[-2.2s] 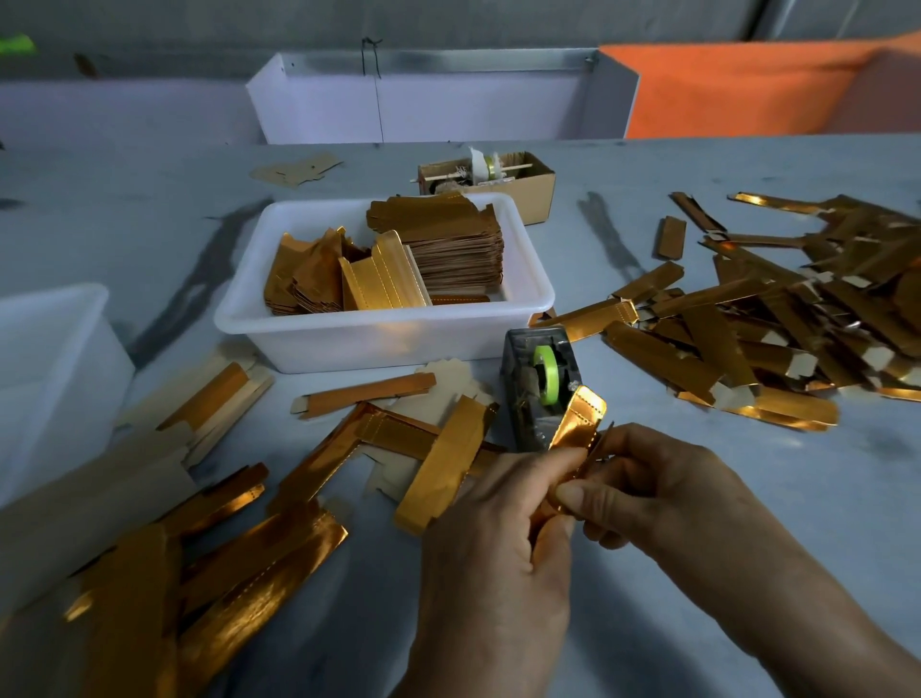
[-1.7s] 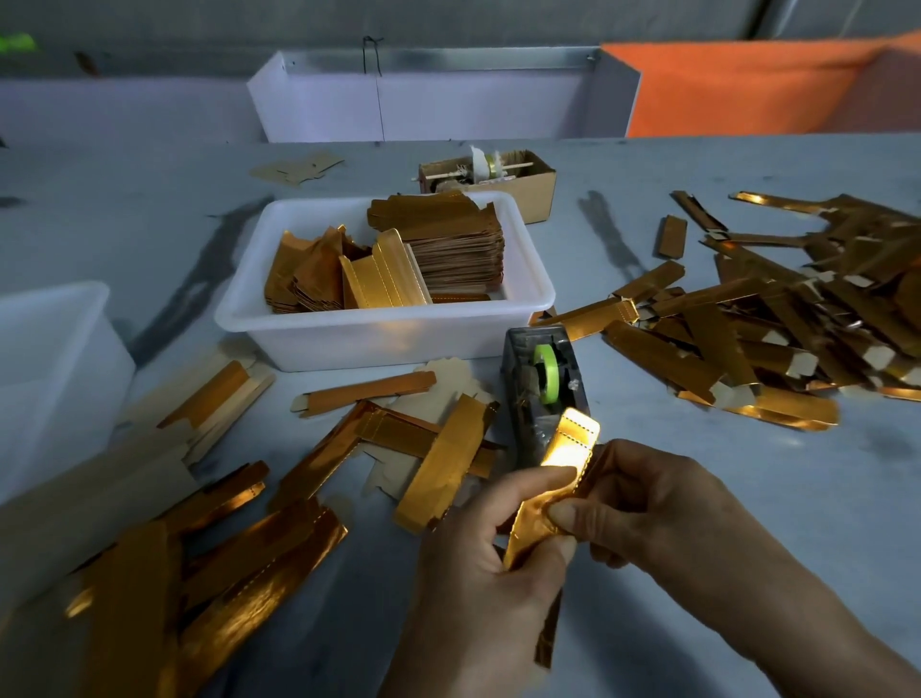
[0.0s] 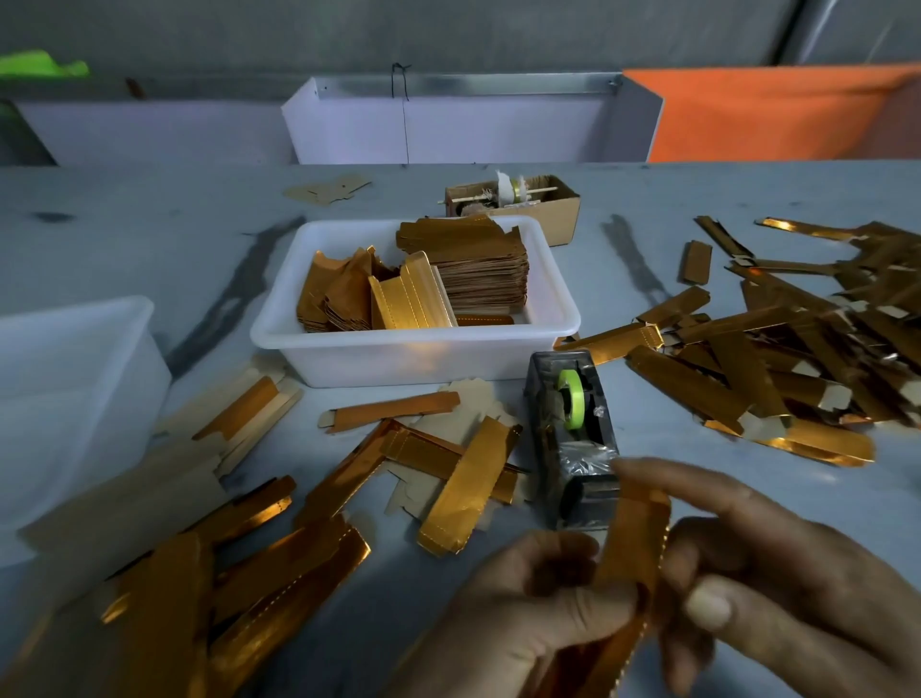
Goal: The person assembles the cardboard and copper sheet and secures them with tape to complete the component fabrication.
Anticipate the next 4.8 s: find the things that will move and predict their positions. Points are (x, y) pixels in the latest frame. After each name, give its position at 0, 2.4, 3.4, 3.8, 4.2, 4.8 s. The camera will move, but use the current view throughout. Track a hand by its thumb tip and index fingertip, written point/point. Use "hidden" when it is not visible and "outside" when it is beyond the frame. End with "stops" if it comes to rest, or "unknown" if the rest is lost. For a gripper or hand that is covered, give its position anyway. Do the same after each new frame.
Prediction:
gold foil cardboard blank: (622, 590) (770, 383) stops
gold foil cardboard blank: (469, 485) (545, 485) (523, 497) (486, 498) (486, 486) (499, 495)
left hand: (659, 647)/(645, 568) (562, 553)/(528, 511) (566, 588)/(542, 580) (524, 532)/(501, 541) (518, 533)/(494, 532) (541, 527)/(519, 533)
right hand: (714, 672)/(628, 486) (571, 547)/(557, 471) (523, 548)/(544, 499) (504, 533)/(507, 474) (511, 523)/(506, 502) (495, 531)/(510, 502)

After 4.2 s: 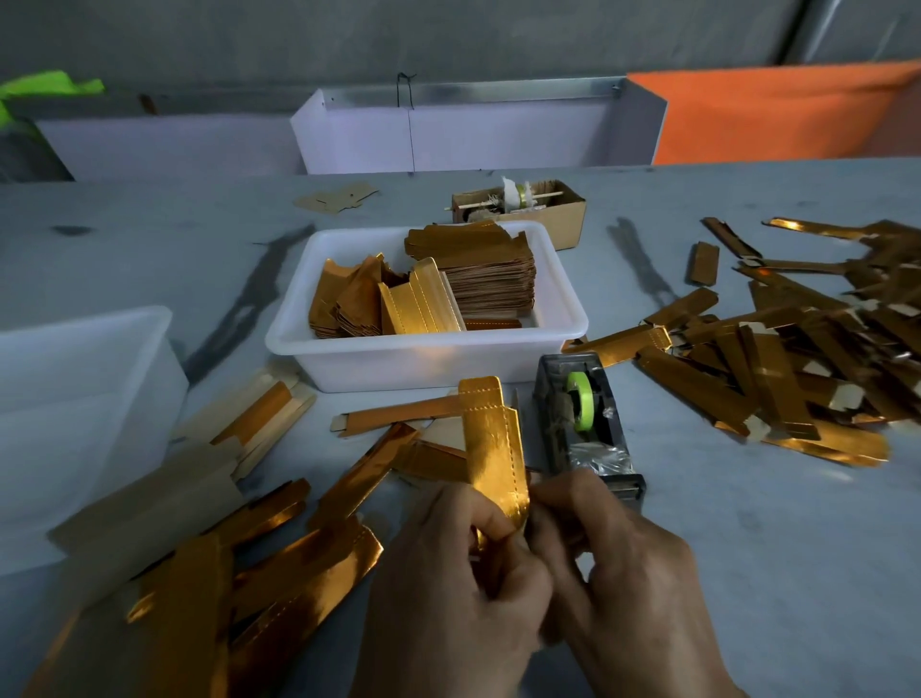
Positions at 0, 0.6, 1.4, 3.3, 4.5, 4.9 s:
gold foil cardboard blank: (498, 486) (510, 495) (525, 507) (520, 505) (523, 535) (573, 495)
left hand: (530, 532)/(507, 531) (553, 526)/(531, 532) (563, 547)/(548, 526) (554, 530)/(497, 422) (547, 540)/(556, 503) (584, 492)/(596, 482)
right hand: (524, 522)/(518, 501) (508, 530)/(522, 501) (562, 498)/(556, 509) (567, 589)/(556, 477) (643, 444)/(629, 458) (603, 454)/(594, 471)

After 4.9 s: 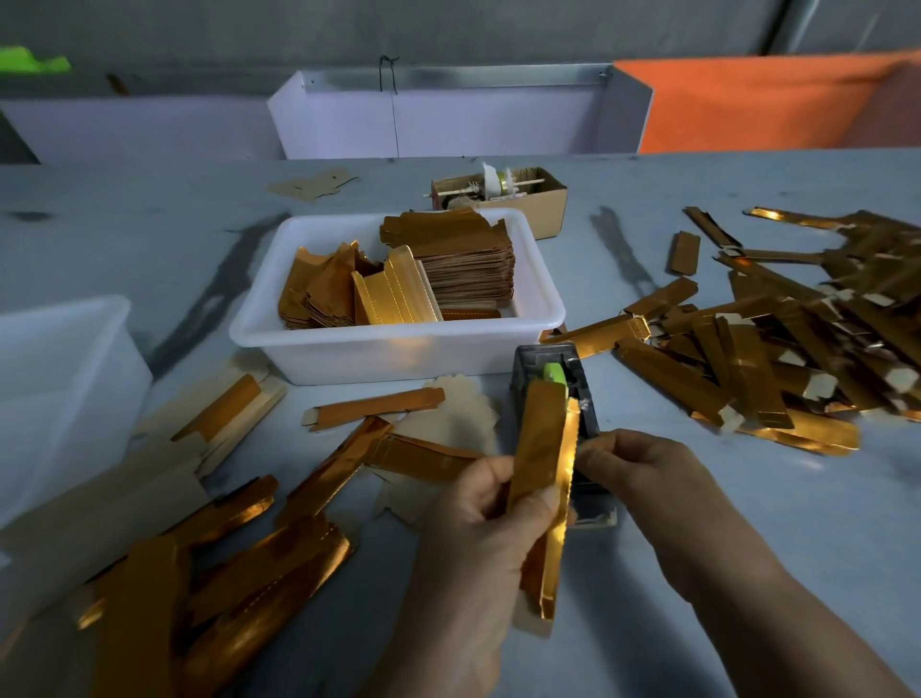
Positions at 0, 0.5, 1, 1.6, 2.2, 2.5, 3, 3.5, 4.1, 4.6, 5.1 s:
gold foil cardboard blank: (543, 489) (539, 495) (564, 475) (560, 474) (571, 472) (578, 471) (575, 493) (566, 489) (577, 503) (573, 508) (563, 507)
left hand: (555, 486)/(566, 475) (553, 485)/(562, 473) (575, 467)/(581, 446) (568, 470)/(567, 447) (582, 484)/(585, 469) (593, 483)/(594, 473) (583, 513)/(587, 494) (573, 500)/(575, 488) (586, 517)/(595, 505) (577, 501)/(585, 520) (573, 515)/(579, 531)
right hand: (576, 446)/(567, 463) (585, 476)/(588, 499) (582, 492)/(585, 501) (630, 498)/(597, 484) (579, 489)/(613, 416) (579, 496)/(607, 442) (581, 505)/(592, 458) (609, 519)/(617, 445) (583, 525)/(610, 473) (577, 526)/(602, 470) (562, 527)/(594, 496)

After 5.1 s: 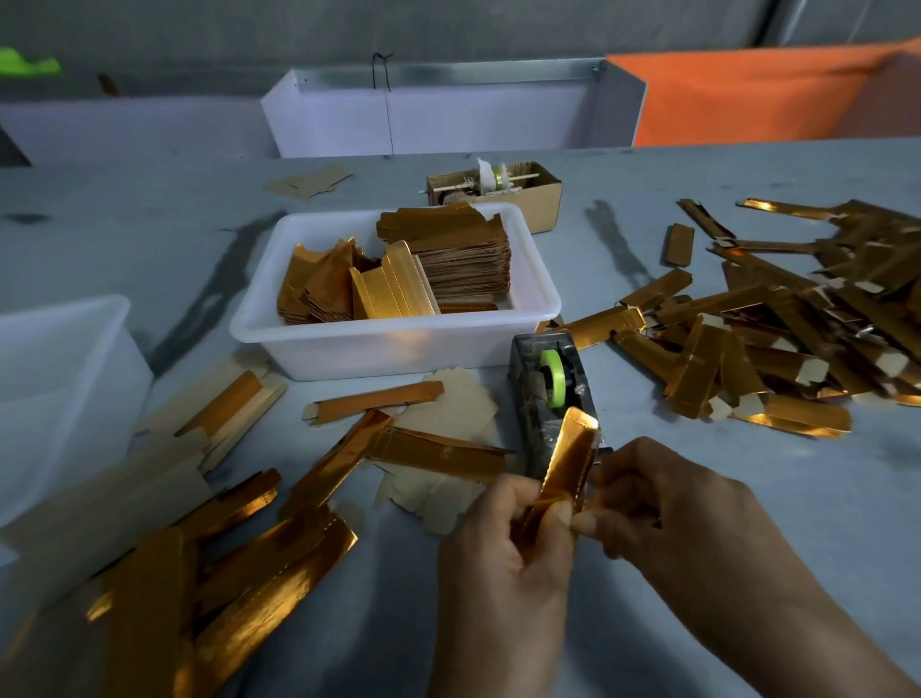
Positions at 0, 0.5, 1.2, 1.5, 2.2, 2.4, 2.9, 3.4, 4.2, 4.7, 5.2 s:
gold foil cardboard blank: (561, 489) (572, 529) (721, 354) stops
gold foil cardboard blank: (440, 453) (440, 453) (448, 459) (442, 460) (502, 478) (505, 437) (527, 477) (495, 484) (553, 455) (568, 439) (575, 432)
left hand: (571, 498)/(577, 514) (591, 511)/(598, 508) (458, 467)/(439, 405) (420, 492)/(426, 469) (471, 478)/(519, 403) (475, 437)/(447, 365) (531, 467)/(524, 498) (532, 502)/(534, 497) (564, 463)/(574, 457) (583, 452)/(591, 442) (581, 451)/(592, 454)
right hand: (561, 510)/(591, 479) (576, 535)/(594, 559) (765, 400)/(760, 384) (611, 492)/(594, 455) (534, 508)/(498, 511) (537, 494)/(513, 467) (549, 498)/(525, 486) (611, 427)/(604, 430) (588, 409)/(570, 425) (582, 463)/(585, 479) (594, 489)/(595, 468)

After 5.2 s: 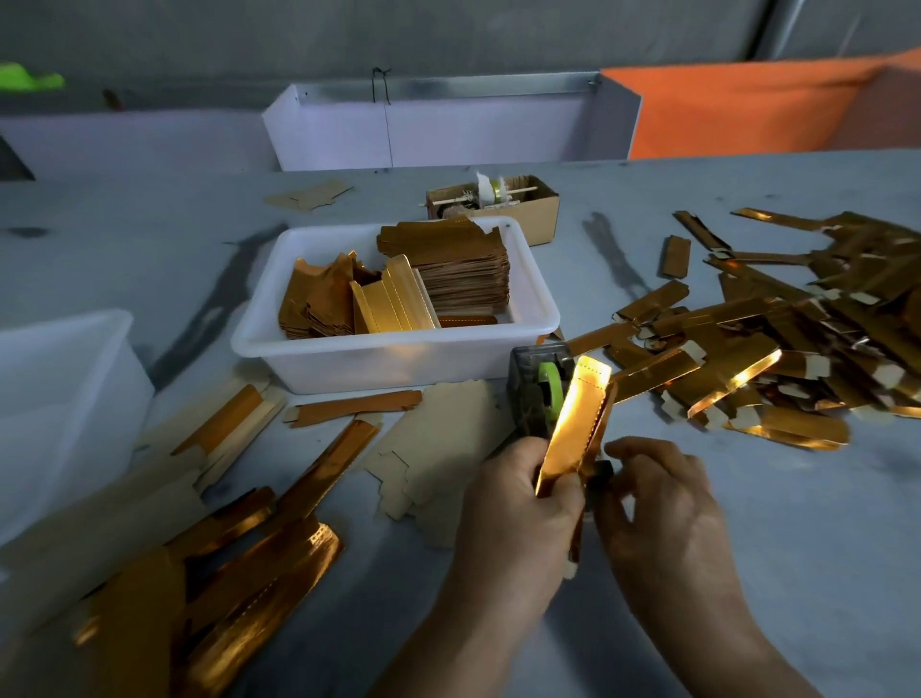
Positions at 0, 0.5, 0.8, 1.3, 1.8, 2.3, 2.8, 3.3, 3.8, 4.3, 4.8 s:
gold foil cardboard blank: (574, 449) (576, 472) (566, 476) (571, 468) (583, 468) (597, 477) (600, 476) (647, 348) stops
gold blank with plain cardboard back: (242, 438) (242, 438) (242, 438) (242, 438) (242, 438) (242, 438) (242, 438) (242, 438) (226, 441) (268, 420) (303, 408)
gold foil cardboard blank: (325, 472) (325, 472) (325, 472) (325, 472) (325, 472) (325, 472) (325, 472) (343, 457) (346, 467) hidden hidden
gold foil cardboard blank: (263, 606) (263, 606) (263, 606) (263, 606) (263, 606) (263, 606) (263, 606) (263, 606) (263, 606) (322, 560) (341, 569)
left hand: (581, 466)/(591, 468) (590, 478)/(602, 450) (593, 481)/(627, 453) (598, 499)/(622, 440) (601, 513)/(618, 451) (631, 526)/(634, 445) (579, 539)/(579, 467) (371, 511)/(337, 475) (245, 487)/(208, 486) (273, 484)/(253, 461) (292, 432)/(223, 381)
right hand: (595, 503)/(595, 481) (652, 491)/(610, 479) (598, 476)/(578, 429) (582, 468)/(621, 436) (588, 477)/(621, 439) (655, 458)/(611, 507) (641, 500)/(638, 511) (694, 467)/(666, 441) (367, 615)/(356, 588) (304, 591)/(340, 557) (359, 549)/(368, 554)

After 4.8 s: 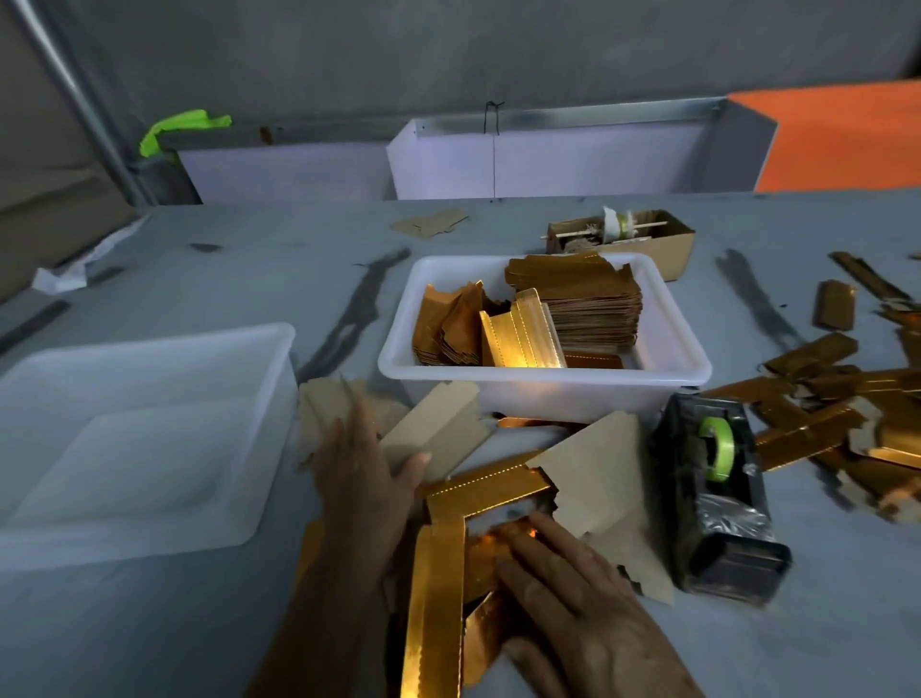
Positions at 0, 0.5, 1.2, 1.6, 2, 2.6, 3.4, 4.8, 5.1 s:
gold blank with plain cardboard back: (432, 432) (529, 444) (583, 464) (588, 474) (547, 436) (627, 506) (700, 552) (735, 603) (736, 603)
small copper foil card: hidden hidden (633, 518) (671, 500) (729, 495) (552, 465) stops
left hand: (421, 454)/(366, 398) (505, 440)/(506, 442) (553, 445)/(560, 429) (563, 462)/(583, 453) (538, 451)/(525, 424) (589, 487)/(615, 480) (697, 524)/(712, 495) (750, 619)/(794, 549) (768, 631)/(774, 548)
right hand: (504, 594)/(495, 594) (574, 580)/(568, 535) (635, 527)/(627, 500) (697, 510)/(671, 467) (754, 514)/(732, 469) (712, 525)/(650, 518) (740, 568)/(686, 560) (736, 628)/(753, 631) (764, 599)/(740, 628)

